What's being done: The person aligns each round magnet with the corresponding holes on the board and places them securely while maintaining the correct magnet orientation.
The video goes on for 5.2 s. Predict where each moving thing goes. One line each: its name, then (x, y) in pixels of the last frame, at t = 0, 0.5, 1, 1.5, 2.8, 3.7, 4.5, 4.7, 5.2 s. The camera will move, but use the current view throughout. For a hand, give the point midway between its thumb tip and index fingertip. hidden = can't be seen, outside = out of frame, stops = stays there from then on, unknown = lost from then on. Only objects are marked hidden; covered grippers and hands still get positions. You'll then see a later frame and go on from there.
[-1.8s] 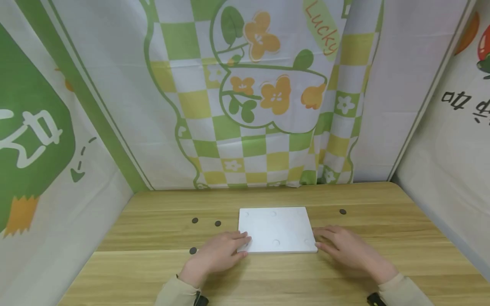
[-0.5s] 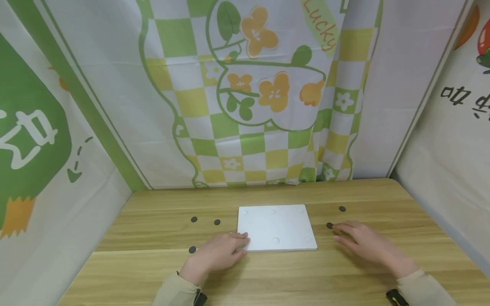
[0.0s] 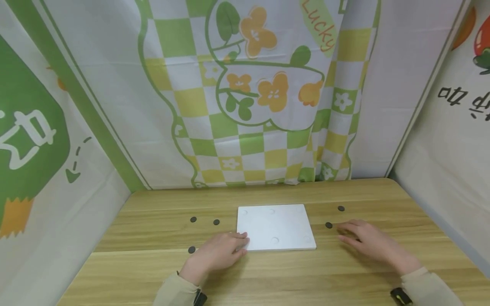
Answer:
right hand: (329, 229) (333, 231) (337, 232) (339, 232) (348, 237) stops

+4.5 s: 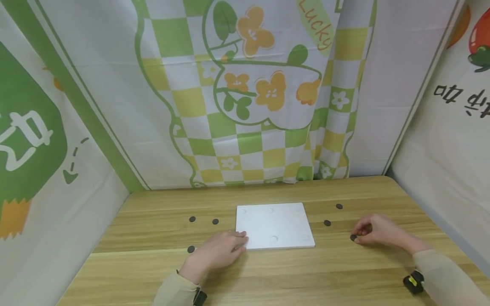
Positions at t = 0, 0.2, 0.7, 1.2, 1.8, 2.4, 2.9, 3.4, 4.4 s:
round black magnet: (354, 237) (354, 238) (353, 237) (353, 237) (351, 236) (343, 233) (338, 232) (333, 232) (321, 231)
right hand: (344, 235) (344, 235) (344, 236) (344, 235) (342, 234) (335, 231) (330, 231) (325, 230) (314, 230)

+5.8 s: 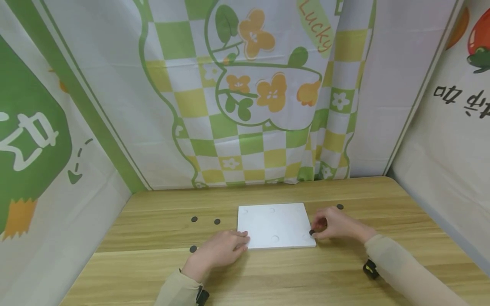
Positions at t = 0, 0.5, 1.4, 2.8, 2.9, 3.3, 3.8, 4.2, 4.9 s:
right hand: (305, 230) (301, 232) (299, 234) (298, 234) (298, 234) (300, 231) (304, 229) (306, 226) (313, 224)

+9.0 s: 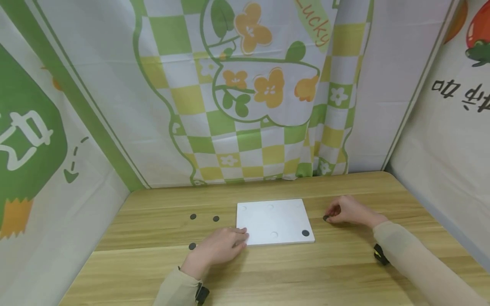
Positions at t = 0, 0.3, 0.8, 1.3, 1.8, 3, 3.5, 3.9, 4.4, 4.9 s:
round black magnet: (326, 218) (326, 217) (326, 217) (326, 217) (326, 217) (322, 214) (317, 212) (315, 210) (313, 209) (309, 207)
right hand: (318, 216) (318, 216) (318, 216) (318, 216) (318, 216) (314, 213) (310, 212) (307, 211) (305, 209) (302, 207)

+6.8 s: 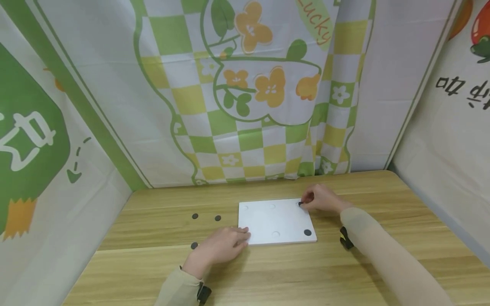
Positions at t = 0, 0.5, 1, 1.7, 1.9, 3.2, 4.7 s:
right hand: (294, 204) (293, 203) (293, 203) (291, 203) (291, 203) (292, 203) (303, 201)

